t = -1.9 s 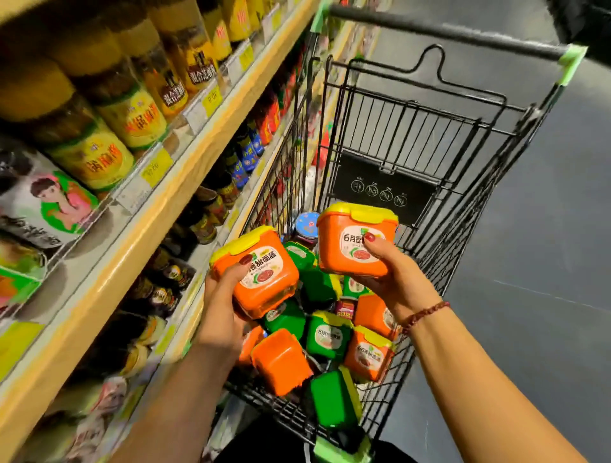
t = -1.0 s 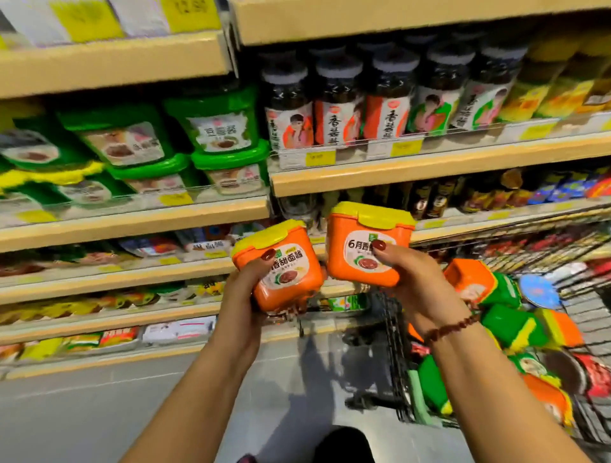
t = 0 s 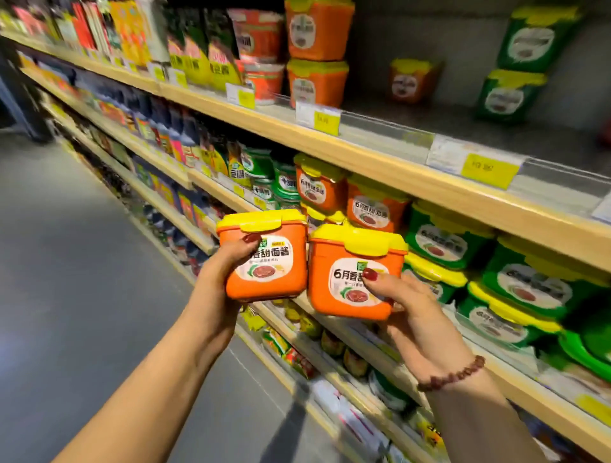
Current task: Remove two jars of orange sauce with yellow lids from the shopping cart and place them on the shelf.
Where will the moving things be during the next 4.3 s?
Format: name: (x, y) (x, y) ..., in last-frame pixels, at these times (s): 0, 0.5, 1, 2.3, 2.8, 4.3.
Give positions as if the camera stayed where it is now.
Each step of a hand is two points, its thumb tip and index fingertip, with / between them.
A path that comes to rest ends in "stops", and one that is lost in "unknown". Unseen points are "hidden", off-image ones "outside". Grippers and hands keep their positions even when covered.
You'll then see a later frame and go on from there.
orange sauce tub with yellow lid: (355, 272) (322, 107) (300, 40) (309, 67) stops
orange sauce tub with yellow lid: (264, 255) (217, 86) (197, 19) (227, 21) (283, 26) (345, 28)
left hand: (259, 247)/(275, 238) (206, 84)/(222, 70) (207, 18)/(207, 12) (241, 22)/(237, 13) (272, 15)/(303, 15) (323, 70)/(327, 57)
right hand: (356, 291)/(352, 266) (316, 122)/(313, 116) (275, 33)/(306, 45) (337, 78)/(382, 62) (297, 59)/(332, 41) (349, 59)/(381, 51)

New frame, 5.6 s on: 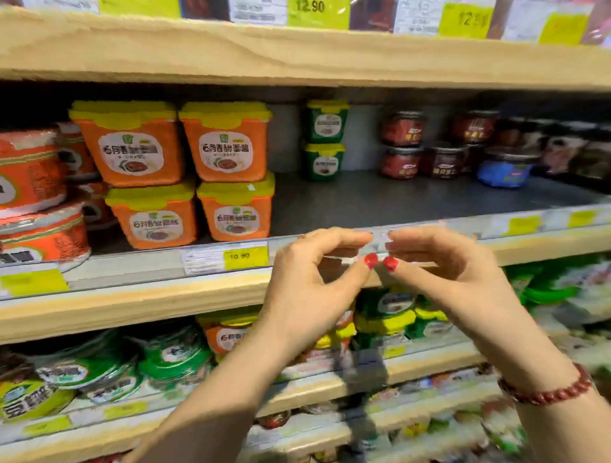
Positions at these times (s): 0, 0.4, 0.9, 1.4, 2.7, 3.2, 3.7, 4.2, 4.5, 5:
left hand: (371, 259)/(376, 240) (579, 362)/(584, 348) outside outside outside outside outside outside outside outside
right hand: (388, 269)/(384, 243) outside outside outside outside outside outside outside outside outside

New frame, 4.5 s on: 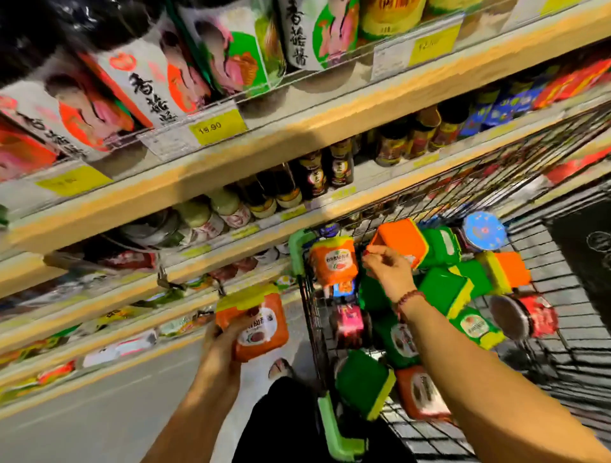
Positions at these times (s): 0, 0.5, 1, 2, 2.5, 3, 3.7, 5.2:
orange sauce tub with yellow lid: (253, 322) (254, 320) (255, 316) (124, 425) outside hidden hidden hidden
orange sauce tub with yellow lid: (334, 261) (333, 263) (327, 271) (223, 365) outside hidden hidden hidden
left hand: (263, 316)/(258, 305) (252, 315)/(255, 304) (257, 306)/(252, 302) (127, 416)/(134, 399) outside unknown
right hand: (364, 260)/(365, 255) (331, 263)/(348, 252) (323, 273)/(332, 256) (210, 373)/(247, 318) outside unknown

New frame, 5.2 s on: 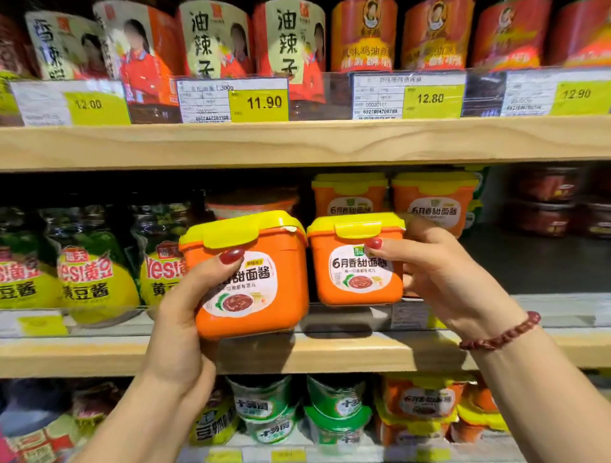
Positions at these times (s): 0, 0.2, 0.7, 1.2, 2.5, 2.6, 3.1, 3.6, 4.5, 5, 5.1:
orange sauce tub with yellow lid: (246, 275) (228, 282) (223, 286) (237, 293) (349, 246) (359, 233) (365, 214) (361, 214) stops
orange sauce tub with yellow lid: (357, 259) (345, 260) (346, 263) (344, 266) (363, 286) stops
left hand: (237, 264)/(259, 271) (226, 271)/(246, 273) (217, 276)/(237, 283) (222, 277)/(249, 284) (355, 240)/(303, 215) (385, 230)/(319, 212) (365, 208)/(344, 220) (331, 242)/(328, 225) (331, 257)/(326, 231) (473, 345)/(481, 315) (537, 385)/(551, 358)
right hand: (371, 249)/(366, 219) (352, 261)/(359, 219) (362, 257)/(361, 219) (351, 260)/(358, 228) (392, 277)/(382, 212) (398, 257)/(390, 203) (379, 233)/(389, 197) (386, 238)/(384, 226) (385, 241)/(383, 233) (498, 329)/(506, 305) (574, 386)/(575, 353)

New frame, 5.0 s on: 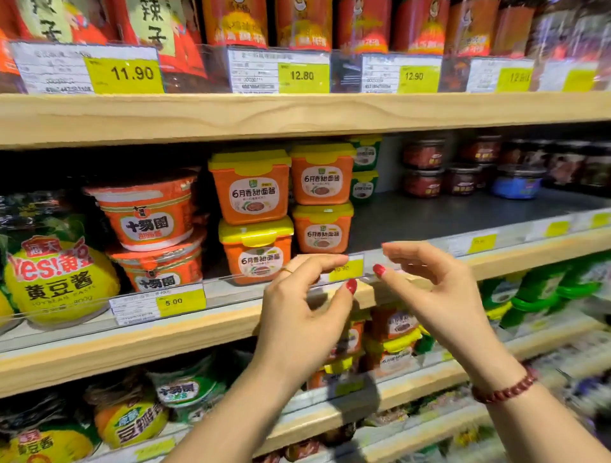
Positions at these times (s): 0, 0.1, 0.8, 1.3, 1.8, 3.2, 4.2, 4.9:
left hand: (351, 283)/(356, 259) (399, 305)/(407, 283) outside outside outside outside outside outside
right hand: (374, 270)/(378, 250) (424, 301)/(426, 278) outside outside outside outside outside outside

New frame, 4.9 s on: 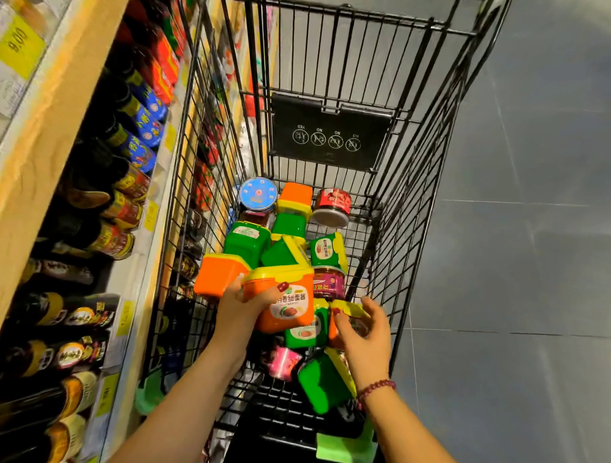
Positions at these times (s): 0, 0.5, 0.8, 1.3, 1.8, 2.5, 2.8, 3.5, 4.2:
orange sauce tub with yellow lid: (281, 298) (257, 318) (246, 317) (242, 312) (245, 307) (228, 292) (214, 324) outside hidden
orange sauce tub with yellow lid: (348, 323) (352, 322) (343, 320) (343, 318) (338, 316) (325, 263) (310, 252) outside hidden
left hand: (283, 294)/(273, 280) (259, 318)/(245, 296) (244, 313)/(234, 296) (235, 308)/(230, 295) (237, 302)/(233, 292) (217, 289)/(226, 274) (206, 326)/(204, 293) outside unknown
right hand: (334, 314)/(355, 296) (335, 323)/(372, 315) (333, 314)/(366, 309) (327, 311)/(346, 310) (344, 292)/(342, 304) (349, 241)/(321, 233) (377, 250)/(313, 199) unknown

